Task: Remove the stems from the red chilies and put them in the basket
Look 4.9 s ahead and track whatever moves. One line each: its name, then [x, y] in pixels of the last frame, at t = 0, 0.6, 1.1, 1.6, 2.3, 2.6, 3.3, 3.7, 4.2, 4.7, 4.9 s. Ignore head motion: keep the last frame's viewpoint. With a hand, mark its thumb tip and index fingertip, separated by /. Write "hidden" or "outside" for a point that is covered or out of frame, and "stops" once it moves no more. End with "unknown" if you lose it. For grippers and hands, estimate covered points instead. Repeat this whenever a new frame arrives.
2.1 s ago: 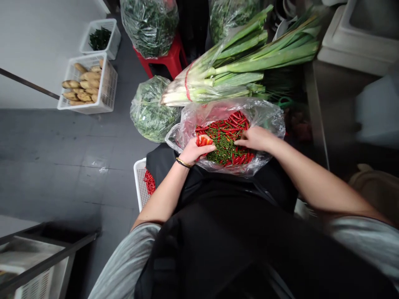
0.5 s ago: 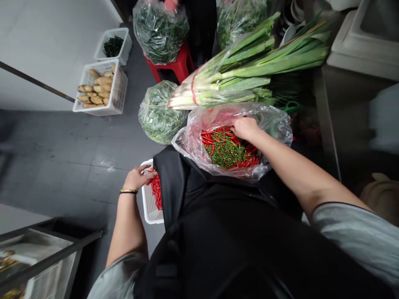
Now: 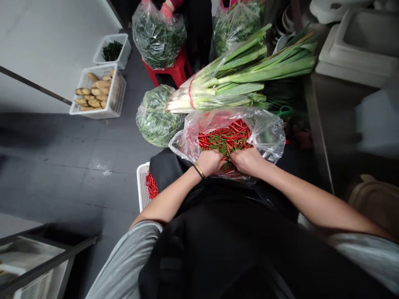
handful of red chilies: hidden [216, 148] [208, 155] [208, 152] [219, 163] [209, 162] [216, 148] [210, 153] [211, 152] [212, 150] [219, 157]
left hand: [226, 162]/[222, 164] [229, 146]/[224, 152] [218, 149]/[217, 151] [221, 147]/[218, 154] [231, 162]/[223, 167] [219, 154]/[214, 159] [230, 147]/[222, 153] [215, 147]/[215, 150] [219, 143]/[219, 154] [227, 151]/[225, 151] [234, 159]/[228, 164]
right hand: [231, 157]/[235, 159] [230, 152]/[233, 152] [229, 151]/[234, 151] [227, 151]/[232, 150] [224, 174]/[233, 182] [224, 171]/[233, 180] [226, 158]/[229, 161] [234, 135]/[234, 134] [239, 135]/[237, 133] [238, 144]/[238, 144] [234, 153]/[234, 155]

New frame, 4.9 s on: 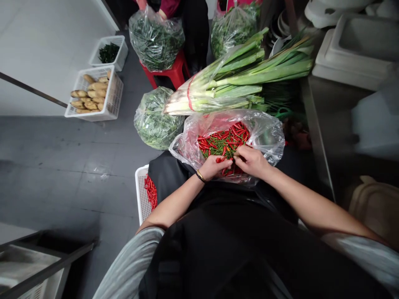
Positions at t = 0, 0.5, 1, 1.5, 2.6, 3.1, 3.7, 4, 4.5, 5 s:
handful of red chilies: [219, 160] [216, 155] [218, 162] [208, 153] [209, 167] [213, 160] [211, 167] [215, 163] [211, 165] [221, 166]
left hand: [235, 162]/[229, 167] [231, 160]/[225, 159] [227, 165]/[223, 168] [223, 157]/[216, 155] [218, 157]/[217, 159] [228, 154]/[223, 156] [217, 159]/[217, 161] [229, 159]/[225, 160] [220, 157]/[216, 160] [235, 165]/[228, 167]
right hand: [235, 156]/[235, 158] [229, 149]/[229, 152] [225, 154]/[226, 155] [226, 149]/[227, 149] [231, 156]/[236, 159] [227, 164]/[230, 168] [241, 144]/[240, 142] [244, 150]/[244, 150] [232, 142]/[239, 147] [231, 156]/[235, 163]

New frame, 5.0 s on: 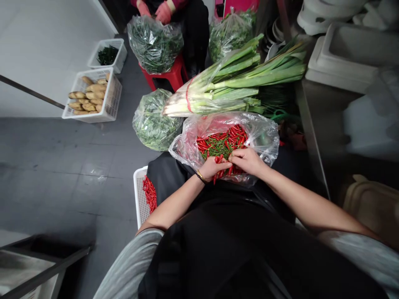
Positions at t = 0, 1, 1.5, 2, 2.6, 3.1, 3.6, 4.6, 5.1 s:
handful of red chilies: [219, 166] [219, 167] [209, 170] [206, 169] [203, 165] [217, 161] [205, 164] [198, 161] [218, 157]
left hand: [233, 165]/[226, 167] [234, 176]/[221, 174] [218, 160]/[216, 164] [212, 159]/[212, 162] [214, 158]/[207, 158] [224, 166]/[221, 164] [214, 158]/[216, 156] [211, 160]/[208, 158] [225, 165]/[220, 161]
right hand: [229, 157]/[233, 163] [225, 169]/[234, 172] [234, 139]/[233, 124] [227, 151]/[225, 147] [223, 161]/[225, 156] [227, 162]/[229, 160] [223, 149]/[226, 135] [227, 155]/[228, 155] [226, 160]/[225, 163]

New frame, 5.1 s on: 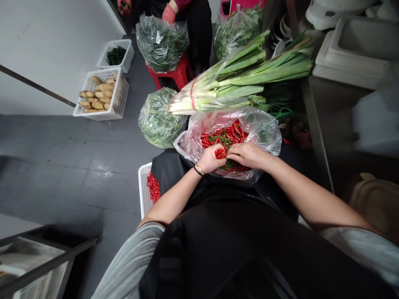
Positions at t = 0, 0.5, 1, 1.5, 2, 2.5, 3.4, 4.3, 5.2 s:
handful of red chilies: [220, 153] [211, 164] [221, 168] [214, 151] [212, 162] [209, 156] hidden hidden hidden
left hand: [227, 160]/[222, 157] [227, 169]/[221, 162] [230, 178]/[227, 170] [225, 157]/[218, 152] [223, 172]/[220, 164] [220, 159]/[219, 154] [164, 159]/[164, 156] [225, 160]/[223, 161] [225, 157]/[222, 161]
right hand: [228, 156]/[227, 159] [229, 160]/[229, 165] [237, 161]/[236, 166] [236, 148]/[240, 148] [229, 163]/[233, 168] [225, 143]/[231, 148] [230, 146]/[232, 148] [232, 143]/[232, 142] [228, 135]/[237, 134]

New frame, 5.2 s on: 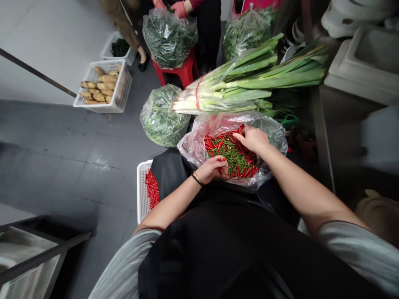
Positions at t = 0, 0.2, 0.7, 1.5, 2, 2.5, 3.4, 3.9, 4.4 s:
handful of red chilies: [221, 169] [220, 157] [220, 155] [218, 159] [217, 163] [223, 170] [222, 165] [226, 170] [215, 155]
left hand: [230, 164]/[226, 167] [231, 153]/[222, 155] [230, 150]/[225, 156] [232, 161]/[225, 161] [230, 165]/[226, 164] [233, 173]/[228, 174] [228, 167]/[232, 163] [235, 175]/[232, 173] [230, 157]/[224, 159]
right hand: [232, 140]/[242, 139] [235, 135]/[244, 134] [226, 161]/[228, 155] [226, 155]/[228, 159] [230, 160]/[238, 171] [229, 168]/[237, 171] [236, 164]/[241, 164] [239, 170]/[242, 174] [237, 156]/[238, 156]

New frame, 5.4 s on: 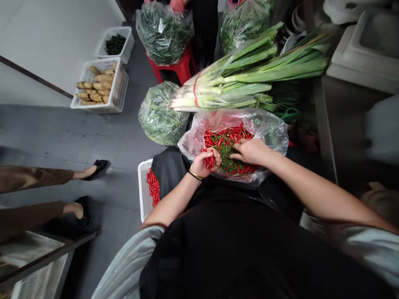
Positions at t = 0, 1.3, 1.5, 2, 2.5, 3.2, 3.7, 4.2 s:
handful of red chilies: [209, 160] [223, 169] [212, 165] [224, 157] [209, 154] [204, 154] [221, 151] [221, 161]
left hand: [215, 154]/[217, 157] [228, 178]/[223, 174] [217, 169]/[221, 169] [231, 160]/[224, 159] [221, 156]/[216, 155] [214, 155]/[214, 151] [234, 154]/[228, 150] [237, 161]/[230, 162]
right hand: [230, 159]/[232, 157] [228, 164]/[238, 167] [231, 152]/[230, 150] [233, 155]/[235, 158] [225, 139]/[229, 128] [250, 144]/[243, 140] [238, 156]/[236, 156] [241, 177]/[245, 180]

